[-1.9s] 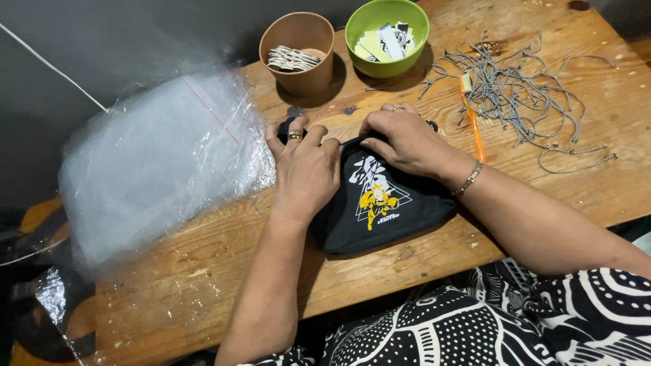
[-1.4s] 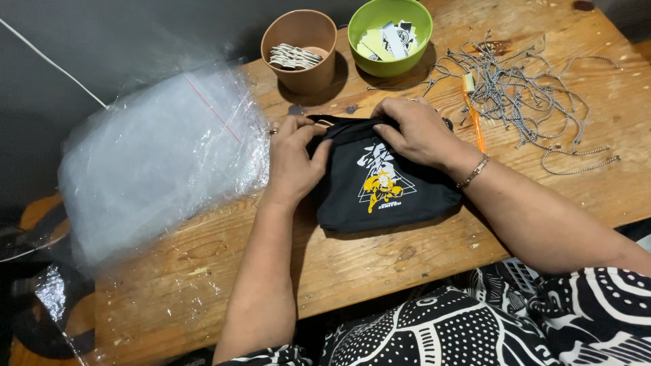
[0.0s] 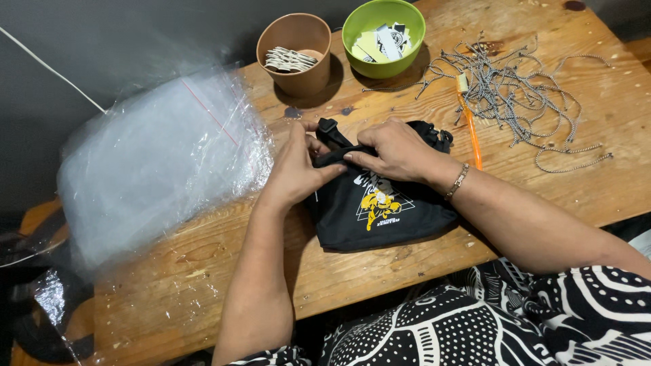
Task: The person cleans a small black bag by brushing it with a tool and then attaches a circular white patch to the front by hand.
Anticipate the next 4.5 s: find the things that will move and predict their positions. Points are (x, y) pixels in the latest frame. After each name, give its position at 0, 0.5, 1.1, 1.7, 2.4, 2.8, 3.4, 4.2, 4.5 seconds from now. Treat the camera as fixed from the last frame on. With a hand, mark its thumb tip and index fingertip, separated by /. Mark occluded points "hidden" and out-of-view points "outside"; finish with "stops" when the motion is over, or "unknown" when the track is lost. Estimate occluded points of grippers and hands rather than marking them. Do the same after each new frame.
black printed fabric bag: (378, 195) (378, 197) (378, 200) (388, 206) (379, 205) (383, 216) (384, 211) (375, 200) (377, 201)
left hand: (342, 170)/(318, 130) (333, 162)/(318, 127) (338, 162)/(336, 138) (345, 173)/(339, 164) (341, 167)/(336, 160) (339, 170)/(335, 164) (346, 159)/(341, 151) (342, 149)/(329, 155) (364, 174)/(332, 157)
right hand: (347, 156)/(371, 154) (350, 165)/(362, 158) (351, 167)/(360, 157) (350, 183)/(357, 175) (349, 175)/(353, 157) (354, 177)/(376, 174) (352, 168)/(348, 150) (374, 174)/(375, 151) (373, 174)/(371, 148)

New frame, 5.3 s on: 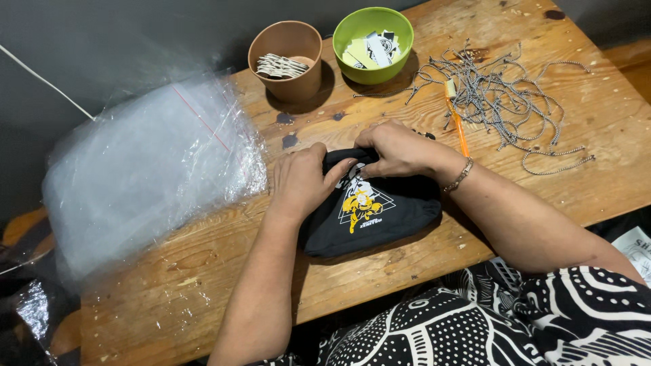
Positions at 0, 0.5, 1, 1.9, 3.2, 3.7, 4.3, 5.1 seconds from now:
black printed fabric bag: (368, 203) (367, 204) (360, 194) (351, 186) (351, 184) (351, 184) (350, 181) (333, 173)
left hand: (351, 161)/(320, 168) (348, 159)/(322, 164) (344, 154)/(315, 152) (377, 190)/(341, 122) (375, 185)/(335, 121) (377, 183)/(344, 144) (381, 179)/(347, 144) (358, 162)/(313, 132)
right hand: (365, 173)/(365, 159) (359, 176)/(367, 160) (361, 166)/(364, 152) (359, 172)/(359, 147) (353, 161)/(338, 133) (359, 158)/(356, 125) (375, 144)/(379, 125) (376, 144)/(368, 107)

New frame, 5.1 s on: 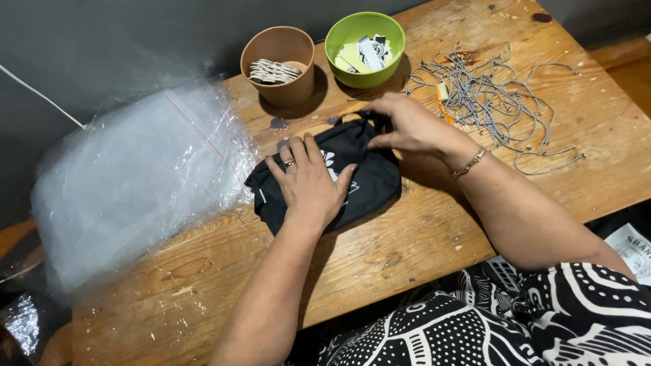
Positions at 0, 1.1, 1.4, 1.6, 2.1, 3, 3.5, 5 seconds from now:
black printed fabric bag: (328, 178) (340, 194) (334, 190) (334, 195) (337, 195) (331, 202) (343, 202) (345, 208)
left hand: (353, 166)/(307, 137) (345, 169)/(316, 160) (337, 163)/(310, 150) (337, 170)/(308, 154) (328, 151)/(312, 149) (373, 192)/(328, 144) (387, 198)/(345, 142) (360, 183)/(327, 147)
right hand: (369, 148)/(361, 111) (366, 149)/(358, 117) (361, 142)/(354, 107) (360, 150)/(353, 115) (372, 118)/(365, 110) (346, 145)/(341, 112) (357, 142)/(350, 135) (345, 162)/(347, 148)

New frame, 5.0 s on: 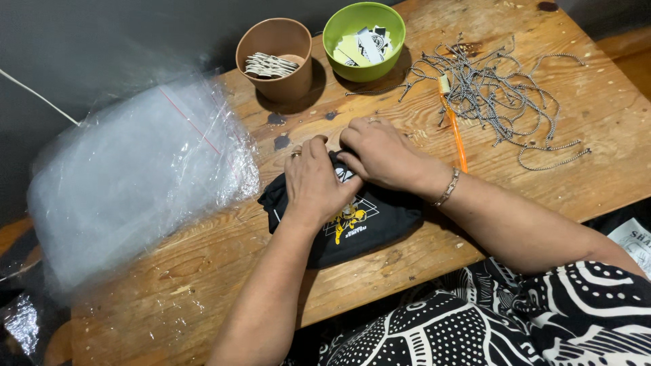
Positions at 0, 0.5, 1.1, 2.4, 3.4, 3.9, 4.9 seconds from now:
black printed fabric bag: (344, 205) (336, 191) (325, 183) (325, 185) (325, 184) (325, 181) (325, 175)
left hand: (359, 180)/(325, 143) (370, 175)/(327, 136) (366, 189)/(324, 129) (366, 190)/(326, 132) (365, 189)/(326, 130) (352, 189)/(322, 127) (378, 197)/(332, 131)
right hand: (344, 159)/(345, 144) (358, 143)/(367, 126) (342, 148)/(334, 123) (336, 165)/(334, 122) (332, 157)/(334, 115) (329, 172)/(328, 123) (338, 164)/(332, 122)

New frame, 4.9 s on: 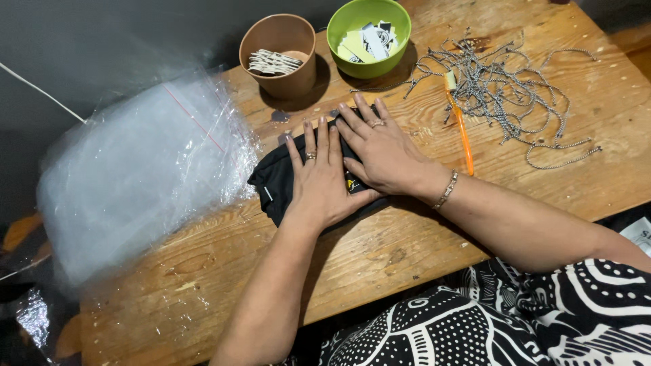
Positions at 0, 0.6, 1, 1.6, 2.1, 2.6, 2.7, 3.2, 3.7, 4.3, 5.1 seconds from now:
skull-and-crossbones tag: hidden hidden hidden hidden (267, 54) (283, 61) (320, 93) (352, 148) (313, 135) (340, 153) (343, 156)
silver ball chain: hidden hidden hidden hidden hidden hidden hidden hidden (411, 86) (411, 86) (392, 104)
left hand: (382, 197)/(336, 131) (380, 181)/(337, 134) (377, 175)/(346, 134) (376, 173)/(345, 131) (376, 172)/(345, 131) (369, 166)/(344, 130) (349, 154)/(341, 131) (350, 151)/(342, 138) (326, 139)/(304, 122) (333, 139)/(336, 138) (335, 143)/(337, 141)
right hand: (342, 163)/(336, 122) (360, 131)/(360, 116) (357, 127)/(366, 125) (280, 66)/(292, 67) (273, 50)/(275, 49) (287, 40)/(300, 53) (312, 62)/(323, 76) (355, 128)/(349, 126) (360, 158)/(357, 136) (430, 86)/(429, 74) (396, 107)/(390, 92)

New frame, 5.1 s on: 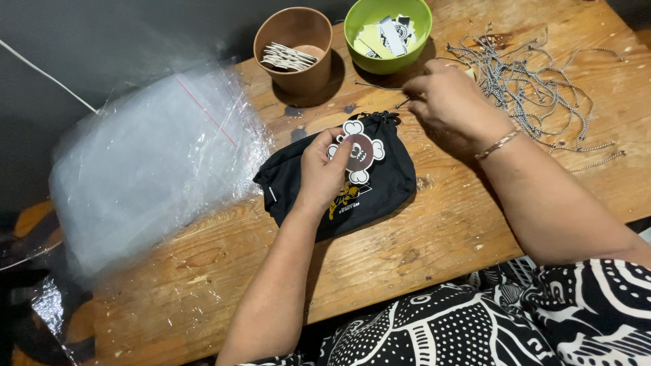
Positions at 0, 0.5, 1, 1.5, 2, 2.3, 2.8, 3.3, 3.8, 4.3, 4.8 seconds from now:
skull-and-crossbones tag: (356, 153) (356, 152) (356, 153) (357, 152) (357, 155) (360, 152) (366, 161) (368, 157) (365, 156) (368, 158) (363, 153)
silver ball chain: (382, 87) (407, 110) (408, 110) (401, 110) (423, 121) (396, 129) (370, 144) (366, 136) (366, 130) (364, 142) (364, 137)
silver ball chain: (409, 100) (437, 90) (434, 65) stops
left hand: (349, 139)/(351, 137) (349, 138)/(353, 135) (350, 139)/(352, 137) (351, 142)/(355, 136) (351, 140)/(350, 138) (346, 136)/(354, 139) (357, 142)/(355, 134) (358, 142)/(358, 134) (349, 144)/(355, 133) (354, 151)/(363, 140) (358, 149)/(348, 128)
right hand: (412, 103)/(406, 87) (431, 77)/(427, 71) (435, 84)/(428, 82) (414, 117)/(418, 113) (415, 114)/(406, 115) (398, 136)/(388, 131) (376, 142)/(372, 148) (368, 138)/(363, 132) (376, 124)/(358, 125) (368, 144)/(360, 137) (371, 141)/(368, 135)

